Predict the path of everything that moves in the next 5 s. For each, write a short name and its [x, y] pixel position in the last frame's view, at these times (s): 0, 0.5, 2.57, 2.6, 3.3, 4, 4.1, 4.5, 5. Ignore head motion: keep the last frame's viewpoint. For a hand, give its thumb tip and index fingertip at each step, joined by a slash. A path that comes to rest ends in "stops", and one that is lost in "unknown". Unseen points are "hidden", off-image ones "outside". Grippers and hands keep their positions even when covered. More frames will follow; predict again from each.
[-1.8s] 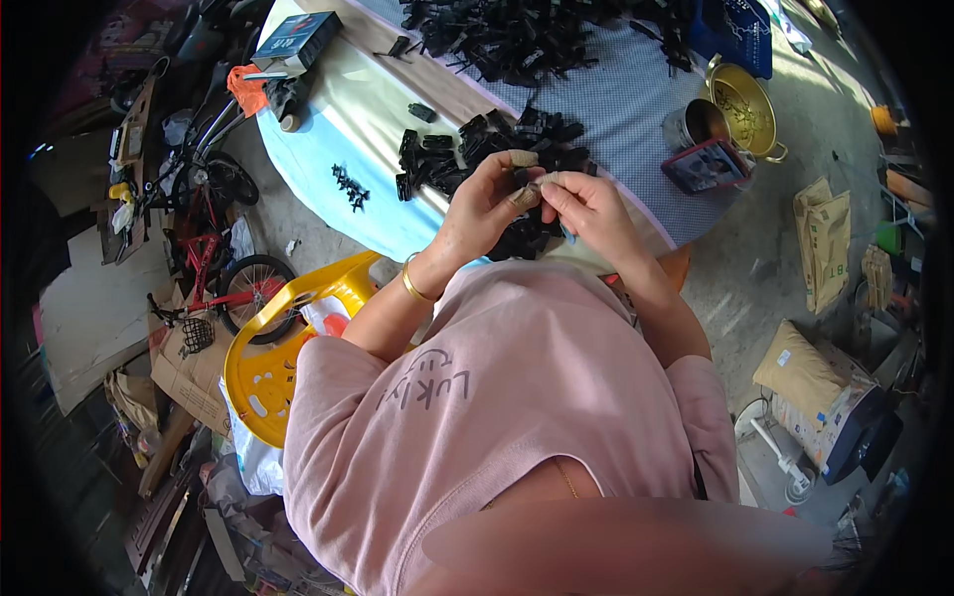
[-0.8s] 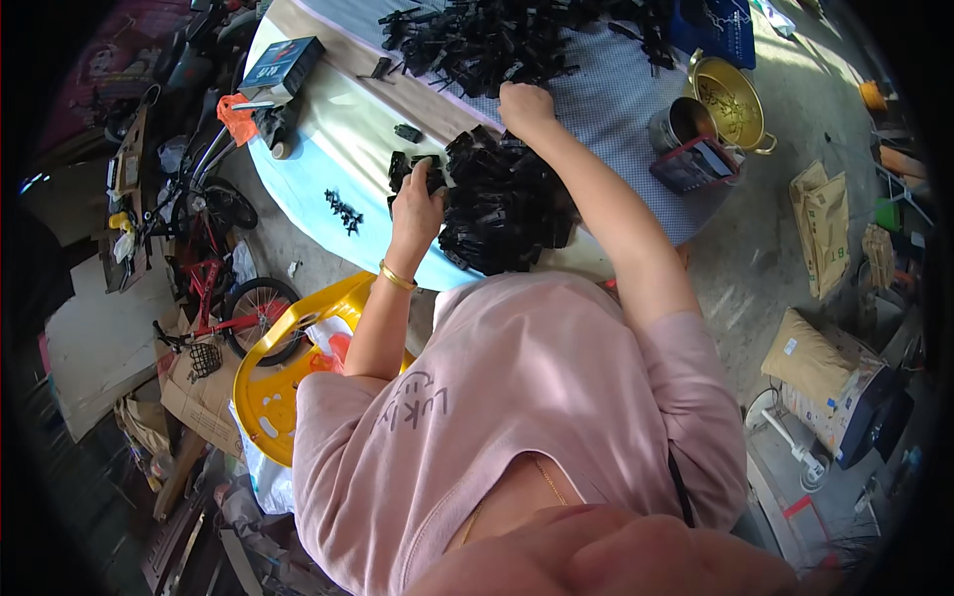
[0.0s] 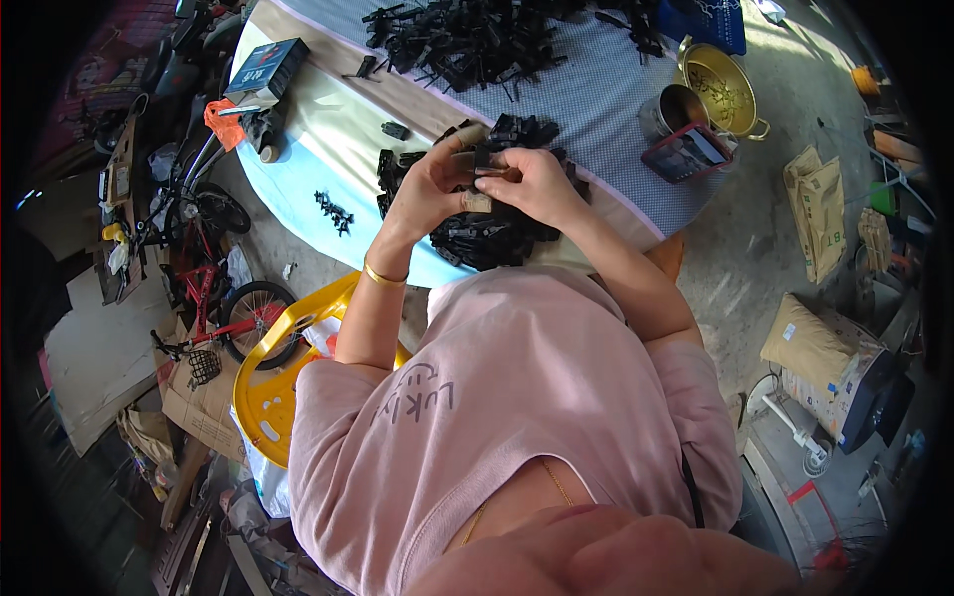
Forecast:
small blue-handled trimming knife: [498, 171] [492, 179] hidden hidden hidden [520, 181] [524, 167] [508, 179] [511, 184]
black plastic clip part: [473, 161] [479, 174] [476, 204] [476, 205] hidden hidden hidden hidden hidden
black plastic clip part: hidden hidden hidden hidden [510, 97] [484, 164] [486, 162] [491, 173] [488, 187]
left hand: [489, 201]/[481, 133] [490, 189]/[478, 160] [495, 207]/[487, 186] [494, 207]/[486, 188] [443, 156]/[437, 140] [483, 178]/[491, 144] [493, 178]/[489, 146] [496, 188]/[487, 166] [498, 193]/[492, 177]
right hand: [481, 184]/[484, 172] [503, 175]/[499, 185] [503, 202]/[498, 215] [502, 202]/[497, 216] [525, 95]/[521, 91] [520, 191]/[511, 170] [534, 173]/[523, 166] [512, 182]/[504, 182] [507, 188]/[505, 201]

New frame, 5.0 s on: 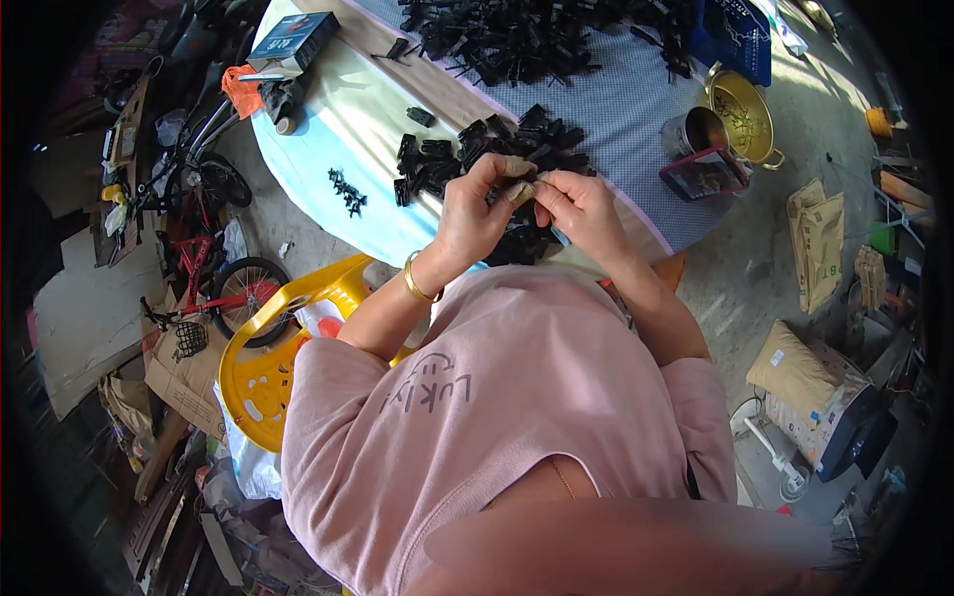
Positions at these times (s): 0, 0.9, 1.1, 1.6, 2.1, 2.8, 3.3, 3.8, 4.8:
small blue-handled trimming knife: [541, 182] [546, 192] [550, 210] hidden hidden [576, 202] [564, 192] [580, 143] [559, 178]
black plastic clip part: [517, 182] [489, 160] [515, 181] [528, 195] [525, 191] hidden hidden hidden hidden
left hand: [526, 189]/[522, 172] [477, 154]/[492, 139] [496, 170]/[515, 152] [538, 213]/[537, 183] [540, 200]/[533, 182] [521, 102]/[516, 79] [512, 85]/[522, 62] [534, 178]/[548, 159] [543, 179]/[539, 151]
right hand: [537, 185]/[532, 198] [538, 207]/[542, 188] [540, 212]/[547, 193] [548, 203]/[544, 200] [551, 195]/[539, 194] [565, 176]/[553, 174] [562, 194]/[554, 185] [564, 150]/[562, 134] [558, 172]/[549, 180]

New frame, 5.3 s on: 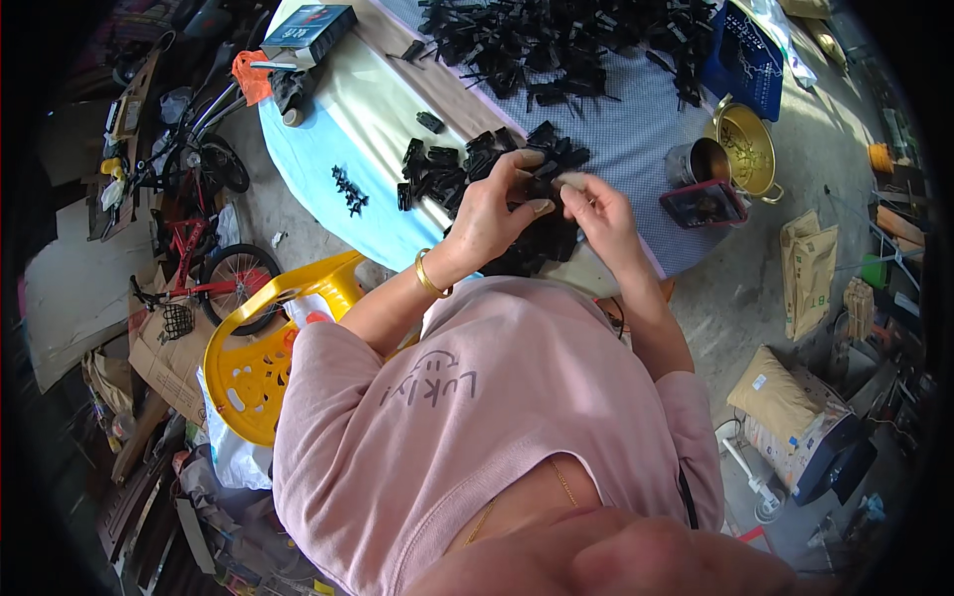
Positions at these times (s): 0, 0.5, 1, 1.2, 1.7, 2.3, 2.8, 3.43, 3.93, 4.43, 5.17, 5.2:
small blue-handled trimming knife: [568, 189] [579, 209] [562, 200] [553, 205] [559, 206] [565, 206] [569, 174] [568, 217] [559, 230] [569, 191] [570, 196] [566, 199]
black plastic clip part: [538, 185] [547, 225] [540, 199] [537, 198] hidden hidden hidden hidden hidden hidden hidden hidden
black plastic clip part: hidden hidden hidden hidden hidden hidden [547, 153] [534, 177] [523, 192] [539, 198] stops
left hand: [548, 205]/[538, 168] [525, 243]/[544, 201] [539, 211]/[529, 201] [542, 211]/[542, 184] [531, 206]/[533, 188] [538, 96]/[547, 81] [551, 165]/[554, 133] [546, 194]/[543, 166] [540, 195]/[537, 179] [548, 223]/[543, 160] [545, 211]/[533, 201] [543, 207]/[531, 197]
right hand: [564, 191]/[555, 187] [565, 218]/[560, 206] [569, 203]/[560, 197] [562, 207]/[557, 203] [547, 202]/[541, 205] [565, 209]/[563, 201] [552, 180]/[565, 162] [556, 185]/[546, 187] [550, 192]/[540, 196] [558, 201]/[558, 185] [573, 201]/[563, 190] [574, 203]/[565, 195]

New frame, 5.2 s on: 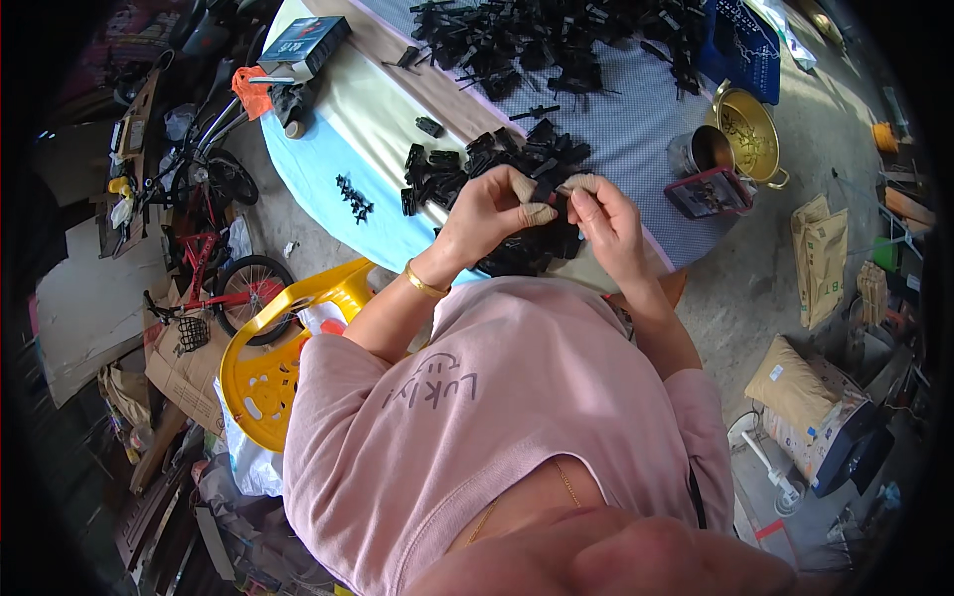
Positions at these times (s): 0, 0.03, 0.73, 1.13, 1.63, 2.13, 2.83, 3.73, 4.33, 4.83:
small blue-handled trimming knife: [568, 192] [565, 195] [563, 192] [562, 190] [590, 180] [576, 210] [569, 231] [580, 202] [552, 193] hidden
black plastic clip part: [535, 112] [535, 112] [535, 112] [535, 110] [560, 154] [548, 179] [525, 192] [551, 206] [536, 184] [516, 172]
left hand: [544, 210]/[532, 200] [542, 205]/[529, 196] [523, 205]/[523, 186] [533, 122]/[527, 100] [544, 147]/[557, 143] [561, 200]/[562, 161] [542, 201]/[538, 178] [543, 218]/[546, 203] [535, 199]/[538, 169] [523, 188]/[523, 164]
right hand: [571, 197]/[561, 188] [572, 200]/[563, 192] [540, 204]/[538, 208] [558, 191]/[556, 189] [582, 160]/[581, 150] [559, 180]/[561, 179] [551, 195]/[544, 203] [562, 216]/[557, 203] [560, 193]/[554, 197] [541, 163]/[535, 163]

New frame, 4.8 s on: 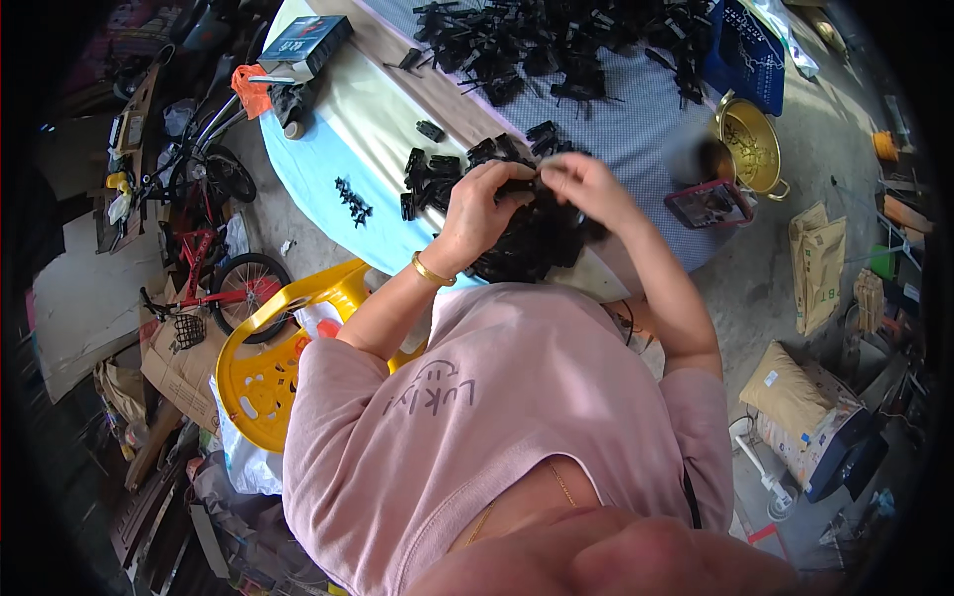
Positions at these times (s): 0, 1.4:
left hand: [526, 197]/[527, 173] [547, 202]/[536, 165]
right hand: [544, 173]/[538, 171] [573, 195]/[567, 187]

